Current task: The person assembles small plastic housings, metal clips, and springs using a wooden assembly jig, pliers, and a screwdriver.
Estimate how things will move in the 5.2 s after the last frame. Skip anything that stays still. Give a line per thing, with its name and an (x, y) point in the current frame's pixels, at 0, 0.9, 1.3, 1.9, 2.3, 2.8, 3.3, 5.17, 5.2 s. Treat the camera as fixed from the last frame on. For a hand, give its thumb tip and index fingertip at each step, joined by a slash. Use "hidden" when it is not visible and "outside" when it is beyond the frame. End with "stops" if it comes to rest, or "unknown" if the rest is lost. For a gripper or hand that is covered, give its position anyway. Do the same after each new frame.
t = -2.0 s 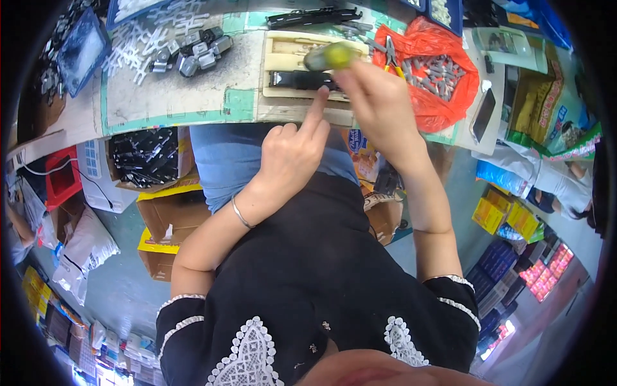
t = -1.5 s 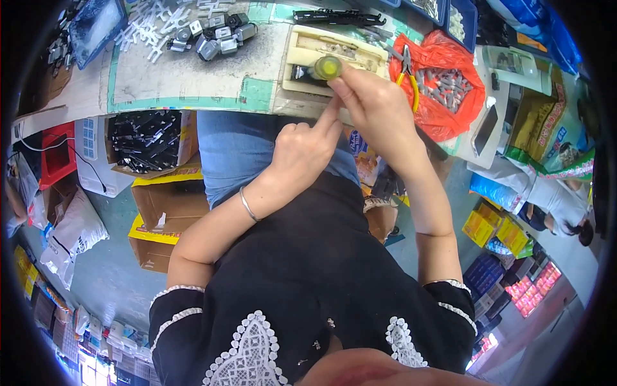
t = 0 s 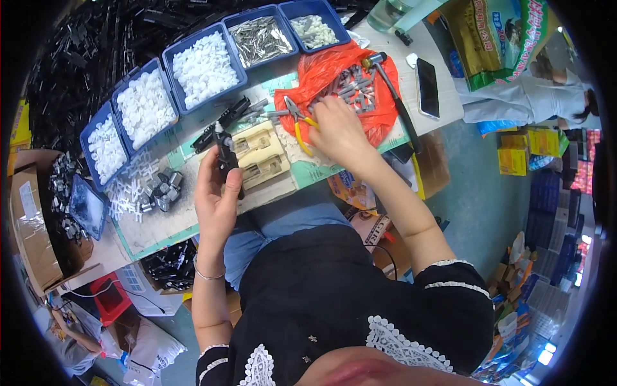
yellow-handled pliers: (300, 122) (282, 175) (288, 206) (320, 122) (317, 118) (305, 118) stops
assembled black plastic housing: (227, 156) (243, 171) (243, 227) hidden hidden hidden hidden hidden hidden
black plastic housing half: (214, 130) (214, 130) (214, 130) (214, 130) (217, 132) (235, 177) (237, 179) (244, 177) (244, 177)
left hand: (234, 168)/(224, 152) (248, 173)/(239, 159) (246, 230)/(252, 219) (237, 294)/(237, 290) (231, 292)/(226, 289) (180, 187)/(170, 169) (182, 178)/(175, 166) (220, 54)/(222, 47) (217, 54)/(218, 48)
right hand: (313, 127)/(320, 117) (279, 204)/(299, 202) (291, 218)/(305, 210) (258, 130)/(250, 121) (244, 127)/(236, 123) (250, 194)/(240, 182) (260, 182)/(246, 177) (262, 53)/(265, 48) (259, 55)/(261, 51)

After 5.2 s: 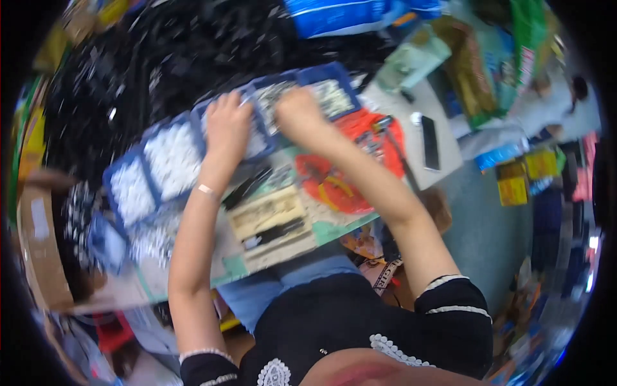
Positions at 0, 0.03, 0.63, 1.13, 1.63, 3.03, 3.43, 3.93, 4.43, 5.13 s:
small white plastic gear: hidden hidden (228, 117) (242, 157) (245, 176) (268, 235) (264, 234) (264, 234) (264, 234) hidden
left hand: (253, 114)/(255, 107) (250, 114)/(251, 108) (236, 109)/(235, 106) (236, 161)/(237, 149) (236, 179)/(227, 172) (265, 252)/(265, 239) (271, 249)/(269, 238) (275, 242)/(267, 246) (193, 150)/(190, 152) (207, 177)/(210, 177)
right hand: (289, 115)/(292, 110) (286, 117)/(288, 112) (282, 109)/(287, 107) (265, 167)/(278, 165) (262, 185)/(267, 179) (280, 231)/(276, 228) (279, 232)/(277, 226) (291, 111)/(291, 104) (281, 116)/(282, 116) (257, 150)/(259, 146)

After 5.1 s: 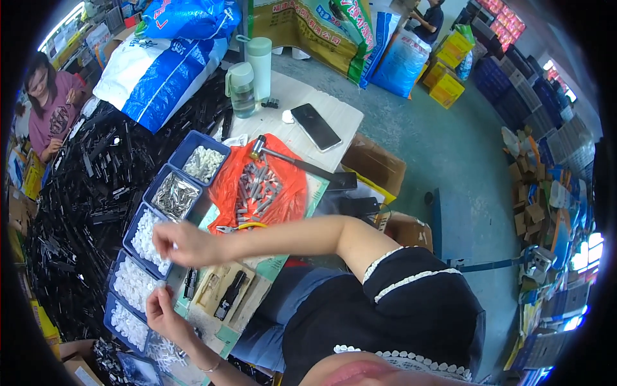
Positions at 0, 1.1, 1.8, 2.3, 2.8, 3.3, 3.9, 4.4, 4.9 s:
white plastic gear: hidden (176, 298) (188, 295) (199, 292) (218, 296) (220, 307) stops
thin metal axle pin: hidden (181, 295) (189, 296) (194, 296) (215, 295) hidden hidden hidden hidden
left hand: (158, 289)/(161, 287) (172, 300)/(176, 300) (176, 305)/(180, 303) (194, 301)/(196, 298) (222, 305)/(213, 305) (249, 314)/(239, 307) (263, 304)/(242, 297) (246, 311)/(228, 303) (243, 308)/(232, 305)
right hand: (168, 252)/(166, 248) (184, 299)/(187, 292) (189, 305)/(191, 302) (199, 295)/(207, 291) (217, 295)/(214, 287) (244, 294)/(237, 294) (241, 294)/(236, 293) (237, 285)/(230, 281) (184, 199)/(185, 189)

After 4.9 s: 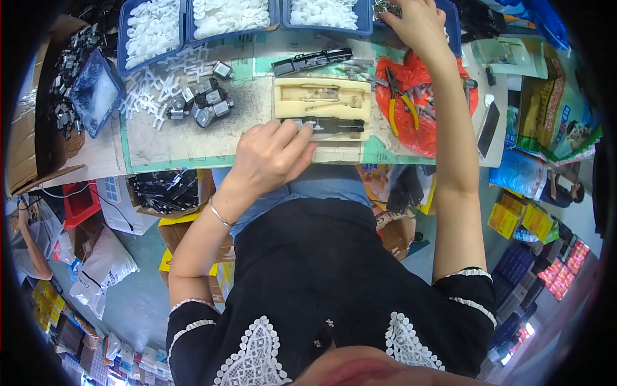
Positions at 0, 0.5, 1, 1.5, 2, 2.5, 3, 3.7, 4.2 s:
white plastic gear: hidden hidden hidden (157, 5) (310, 74) (329, 108) (333, 133) (321, 124) (323, 124)
thin metal axle pin: hidden hidden hidden (398, 24) (322, 77) (337, 108) (339, 132) hidden hidden
left hand: (308, 145)/(306, 132) (288, 125)/(285, 117) (157, 8)/(153, 9) (159, 6)/(154, 5) (285, 72)/(303, 62) (317, 118)/(321, 91) (324, 139)/(322, 100) (310, 148)/(314, 131) (312, 152)/(320, 133)
right hand: (386, 13)/(394, 10) (386, 10)/(386, 7) (400, 13)/(394, 8) (404, 21)/(400, 17) (333, 84)/(362, 82) (338, 122)/(353, 128) (345, 137)/(348, 129) (333, 129)/(337, 126) (339, 131)/(338, 121)

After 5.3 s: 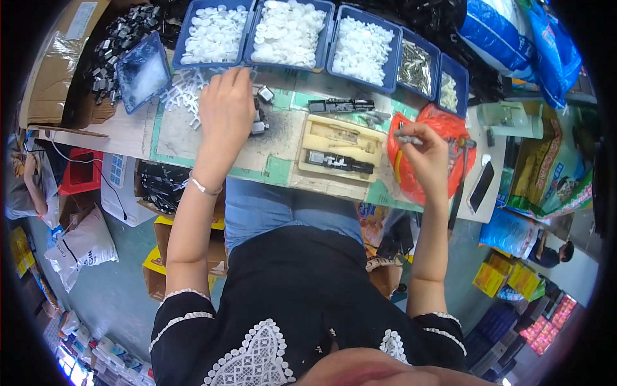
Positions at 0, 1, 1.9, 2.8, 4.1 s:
gray plastic tube: (409, 139) (361, 126) (358, 139) (368, 138) (347, 149)
white plastic forked lever: hidden hidden (251, 131) (151, 78) (319, 142)
left hand: (252, 88)/(249, 75) (254, 90)/(256, 81) (271, 119)/(274, 115) (145, 80)/(149, 79) (298, 146)/(302, 137)
right hand: (400, 140)/(402, 133) (361, 136)/(360, 122) (344, 152)/(346, 134) (366, 150)/(371, 130) (350, 173)/(357, 140)

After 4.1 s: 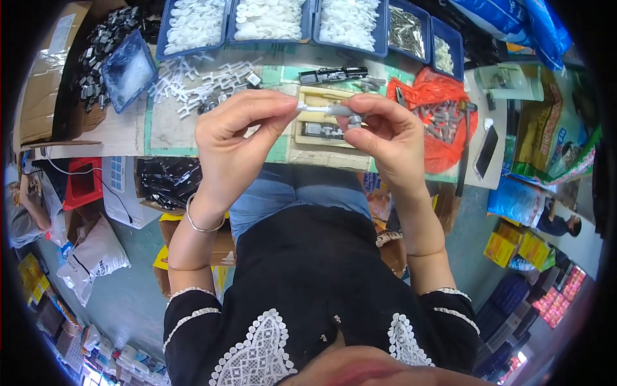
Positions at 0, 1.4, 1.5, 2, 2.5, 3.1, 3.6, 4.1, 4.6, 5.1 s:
small hammer with yellow tip: (466, 147) (466, 147) (466, 147) (466, 147) (466, 147) (466, 147) (466, 147) (466, 147) (468, 121) (479, 134)
gray plastic tube: (340, 110) (358, 133) (360, 134) (360, 134) (360, 134) (360, 134) (360, 134) hidden hidden hidden
white plastic forked lever: (310, 108) (341, 132) (341, 132) (341, 132) (341, 132) (341, 132) (341, 132) hidden hidden hidden
black plastic housing cover: hidden hidden hidden hidden hidden (362, 10) (358, 54) (322, 102) (348, 132) (344, 131)
bunch of black plastic housing halves: hidden hidden hidden hidden outside (335, 7) (269, 79) (262, 94) stops
left hand: (288, 114)/(292, 103) (326, 145)/(336, 129) (320, 132)/(327, 109) outside outside (292, 23)/(304, 10) (248, 100)/(254, 87) (318, 134)/(315, 101) (318, 141)/(333, 126) (326, 141)/(334, 124)
right hand: (347, 137)/(350, 102) (363, 147)/(370, 130) (375, 141)/(385, 120) (389, 138)/(397, 124) (385, 127)/(386, 119) (382, 38)/(389, 17) (370, 76)/(359, 59) (335, 135)/(327, 119) (464, 118)/(472, 114) (474, 116)/(470, 117)

